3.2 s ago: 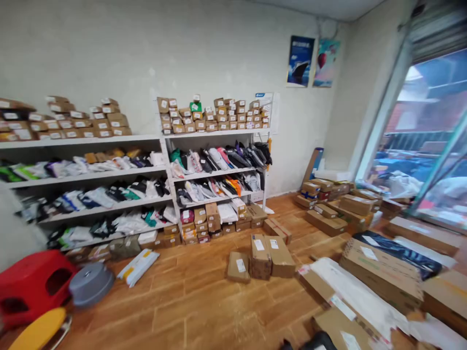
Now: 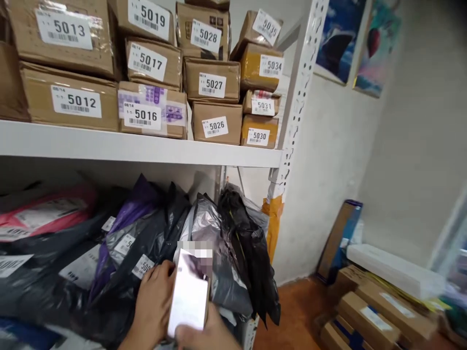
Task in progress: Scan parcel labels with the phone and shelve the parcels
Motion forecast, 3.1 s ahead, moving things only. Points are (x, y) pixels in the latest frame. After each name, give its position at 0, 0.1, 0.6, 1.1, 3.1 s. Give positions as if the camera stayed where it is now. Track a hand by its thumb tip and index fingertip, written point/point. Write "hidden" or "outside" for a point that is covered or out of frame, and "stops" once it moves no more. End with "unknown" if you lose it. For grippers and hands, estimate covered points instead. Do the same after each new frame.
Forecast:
smartphone: (190, 294) (213, 267) (252, 251) (241, 273) (238, 266)
white plastic mailer: (194, 229) (194, 229) (209, 270) (203, 261) (214, 235)
left hand: (177, 279)/(183, 269) (178, 281)/(184, 265) (200, 253)/(196, 233) (198, 251)/(203, 230) (200, 240)/(199, 249)
right hand: (178, 324)/(177, 303) (198, 298)/(196, 279) (247, 272)/(238, 242) (233, 298)/(226, 259) (226, 278)/(225, 254)

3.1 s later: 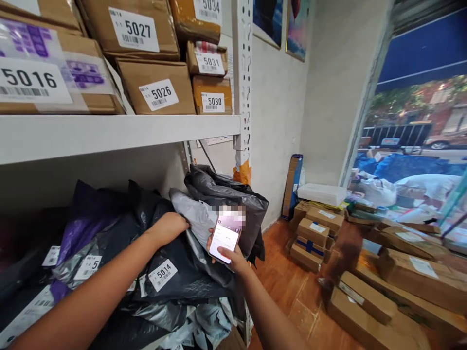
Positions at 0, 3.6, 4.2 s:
smartphone: (226, 236) hidden (210, 268)
white plastic mailer: (197, 220) (181, 243) (179, 242)
left hand: (184, 230)/(186, 238) (199, 221)/(208, 226) (201, 223)/(205, 225)

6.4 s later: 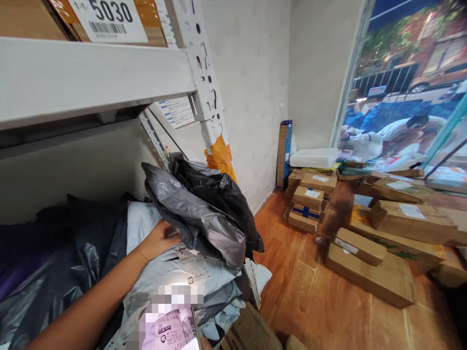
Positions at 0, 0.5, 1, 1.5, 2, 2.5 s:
smartphone: hidden hidden (212, 227) (212, 228) (243, 303) (195, 305)
white plastic mailer: (169, 270) (168, 270) (173, 269) (170, 281) (169, 285) (169, 285)
small dark gray mailer: (187, 236) (187, 236) (187, 236) (187, 236) (187, 227) (187, 221)
left hand: (185, 236)/(187, 229) (187, 238)/(183, 236) (188, 235)/(187, 233) (165, 277)/(166, 278) unknown

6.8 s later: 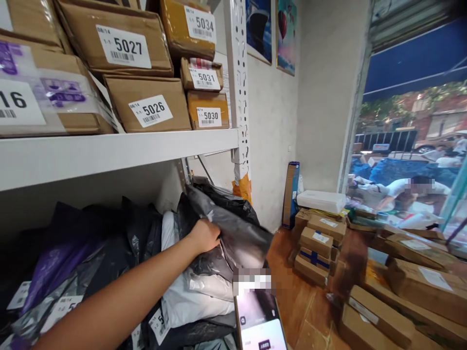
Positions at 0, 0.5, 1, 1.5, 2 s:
smartphone: hidden (241, 271) (232, 291) (223, 288) (222, 288)
small dark gray mailer: (201, 248) (194, 249) (187, 250) stops

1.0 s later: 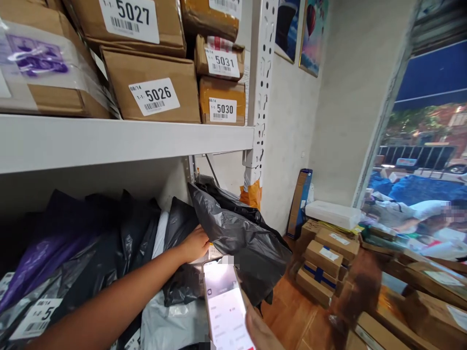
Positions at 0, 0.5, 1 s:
smartphone: (228, 311) (218, 307) (217, 307)
left hand: (210, 241)/(217, 240) (216, 249)/(219, 252) (217, 250)/(222, 252)
right hand: (244, 311)/(227, 287) (234, 292)/(222, 281) (233, 295)/(218, 277)

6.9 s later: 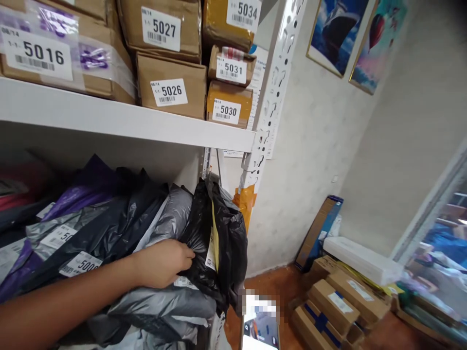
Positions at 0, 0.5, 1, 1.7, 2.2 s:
smartphone: hidden hidden (208, 315) (200, 290) (200, 289)
black mailer with white label: hidden (199, 240) (198, 235) (195, 225) (195, 223)

